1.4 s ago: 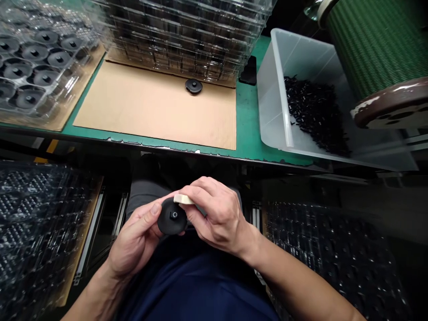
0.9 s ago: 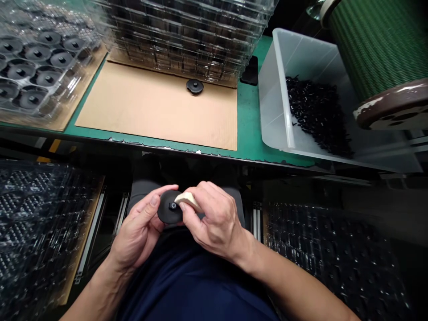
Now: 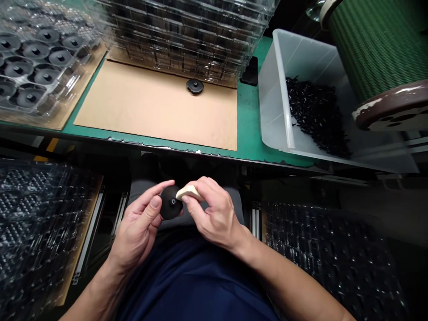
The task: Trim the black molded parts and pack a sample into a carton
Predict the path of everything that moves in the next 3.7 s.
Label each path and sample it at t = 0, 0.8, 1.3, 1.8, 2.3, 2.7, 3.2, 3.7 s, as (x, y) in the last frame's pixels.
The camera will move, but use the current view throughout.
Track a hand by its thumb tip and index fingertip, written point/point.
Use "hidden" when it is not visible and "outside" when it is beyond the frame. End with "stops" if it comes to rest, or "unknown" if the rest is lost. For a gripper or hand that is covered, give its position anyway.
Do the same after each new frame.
cream trimming block: (189, 193) (185, 198) (172, 223) (186, 197) (174, 216) (184, 199) (183, 191) (191, 187)
black molded disc: (171, 202) (172, 207) (175, 221) (167, 196) (175, 225) (173, 193) (169, 202) (177, 211)
left hand: (161, 192)/(171, 182) (168, 195)/(178, 191) (170, 199)/(181, 202) (160, 198)/(158, 177) (173, 204)/(181, 214) (174, 204)/(165, 180) (161, 201)/(165, 183) (168, 203)/(179, 190)
right hand: (187, 198)/(183, 201) (184, 200)/(181, 201) (179, 213)/(172, 212) (183, 198)/(188, 206) (178, 214)/(171, 213) (179, 200)/(187, 210) (181, 193)/(185, 198) (190, 192)/(185, 189)

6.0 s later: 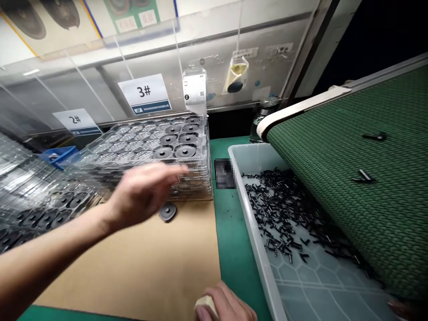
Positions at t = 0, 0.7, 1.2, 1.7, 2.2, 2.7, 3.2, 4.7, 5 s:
cream trimming block: hidden (206, 309) outside outside hidden hidden hidden outside outside
black molded disc: (167, 212) (152, 249) outside outside hidden hidden hidden outside outside
left hand: (173, 184)/(189, 170) (149, 253)/(157, 240) outside unknown

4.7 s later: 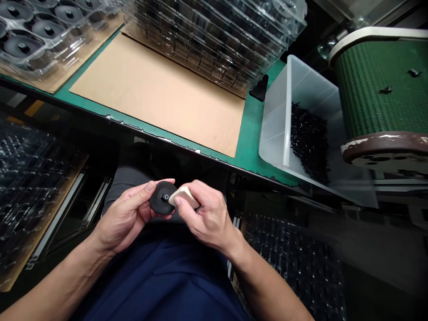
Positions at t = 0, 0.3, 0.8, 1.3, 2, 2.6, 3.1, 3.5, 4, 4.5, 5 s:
cream trimming block: (183, 197) (183, 200) (174, 199) (185, 197) (174, 197) (184, 187) (185, 187) (170, 207) (180, 188) (181, 188) (180, 200)
black molded disc: (163, 198) (160, 193) (166, 210) (163, 195) (165, 208) (166, 180) (166, 186) (167, 214) (172, 181) (167, 200) (173, 212)
left hand: (161, 182)/(171, 181) (158, 181)/(168, 178) (165, 187)/(176, 202) (161, 182)/(173, 179) (168, 188)/(176, 205) (167, 188)/(163, 163) (162, 184)/(166, 167) (169, 192)/(174, 207) (175, 196)/(167, 169) (162, 188)/(173, 182) (169, 194)/(179, 189)
right hand: (179, 198)/(180, 204) (179, 197)/(180, 204) (179, 199)/(172, 194) (182, 196)/(180, 202) (176, 199)/(171, 196) (179, 189)/(179, 195) (180, 189)/(179, 193) (174, 205)/(164, 202) (176, 191)/(177, 197) (179, 189)/(179, 192) (184, 200)/(177, 193)

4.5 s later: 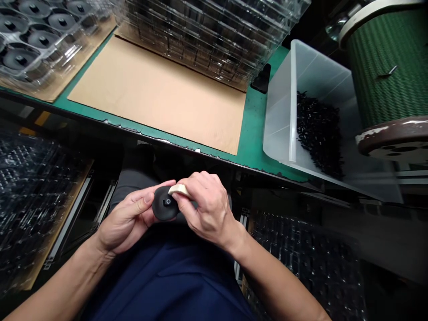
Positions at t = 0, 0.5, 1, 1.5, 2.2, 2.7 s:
cream trimming block: (179, 190) (178, 204) (189, 212) (180, 227) (190, 218) (200, 218)
black molded disc: (166, 203) (173, 215) (172, 192) (172, 197) (177, 195) (181, 205)
left hand: (159, 192)/(171, 184) (168, 197)/(178, 191) (182, 196)/(177, 176) (184, 184)/(174, 191) (190, 195)/(184, 177) (189, 188)/(183, 189)
right hand: (177, 191)/(178, 194) (182, 203)/(174, 196) (186, 191)/(184, 209) (179, 203)/(186, 224) (189, 193)/(190, 215) (191, 193)/(192, 213)

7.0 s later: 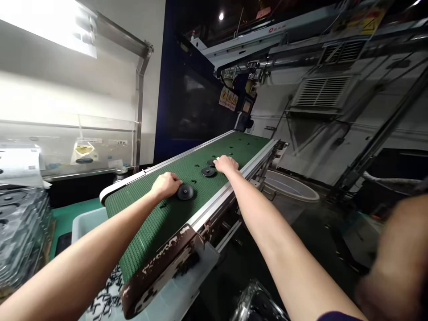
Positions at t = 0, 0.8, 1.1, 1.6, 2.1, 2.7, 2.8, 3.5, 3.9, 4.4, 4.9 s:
cream trimming block: hidden (207, 155) (76, 317) outside hidden hidden hidden hidden hidden hidden hidden
black molded disc: (185, 192) (178, 197) outside hidden hidden hidden hidden hidden hidden hidden hidden
black molded disc: (209, 171) (195, 169) outside outside outside stops
black molded disc: hidden (196, 155) (41, 314) outside stops
left hand: (182, 180)/(178, 184) (172, 192)/(169, 198) outside unknown

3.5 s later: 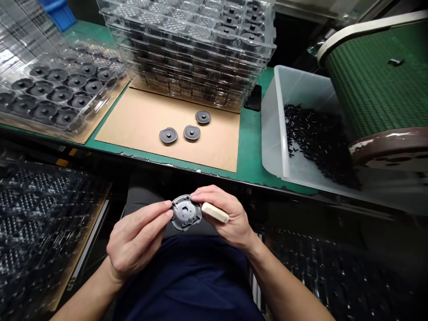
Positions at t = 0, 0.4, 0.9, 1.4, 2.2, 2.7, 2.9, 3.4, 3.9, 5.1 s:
cream trimming block: (215, 212) (213, 204) (203, 201) (192, 201) (185, 198) (189, 214) (188, 201) (186, 210) (187, 206) (186, 198)
black molded disc: (185, 212) (184, 205) (173, 205) (171, 208) (175, 210) (170, 211) (173, 210) (168, 202) (171, 207) (170, 206)
left hand: (162, 220)/(175, 213) (167, 217)/(174, 203) (172, 213)/(171, 186) (166, 212)/(168, 187) (163, 199)/(174, 189) (162, 198)/(173, 191) (164, 198)/(174, 190) (161, 196)/(169, 185) (166, 198)/(174, 190) (163, 200)/(170, 191)
right hand: (198, 212)/(191, 202) (194, 204)/(193, 206) (192, 198)/(195, 195) (193, 206)/(185, 206) (190, 203)/(183, 201) (187, 210)/(182, 211) (187, 207)/(183, 208) (185, 207)/(183, 212) (184, 207)/(182, 212) (182, 204)/(183, 209)

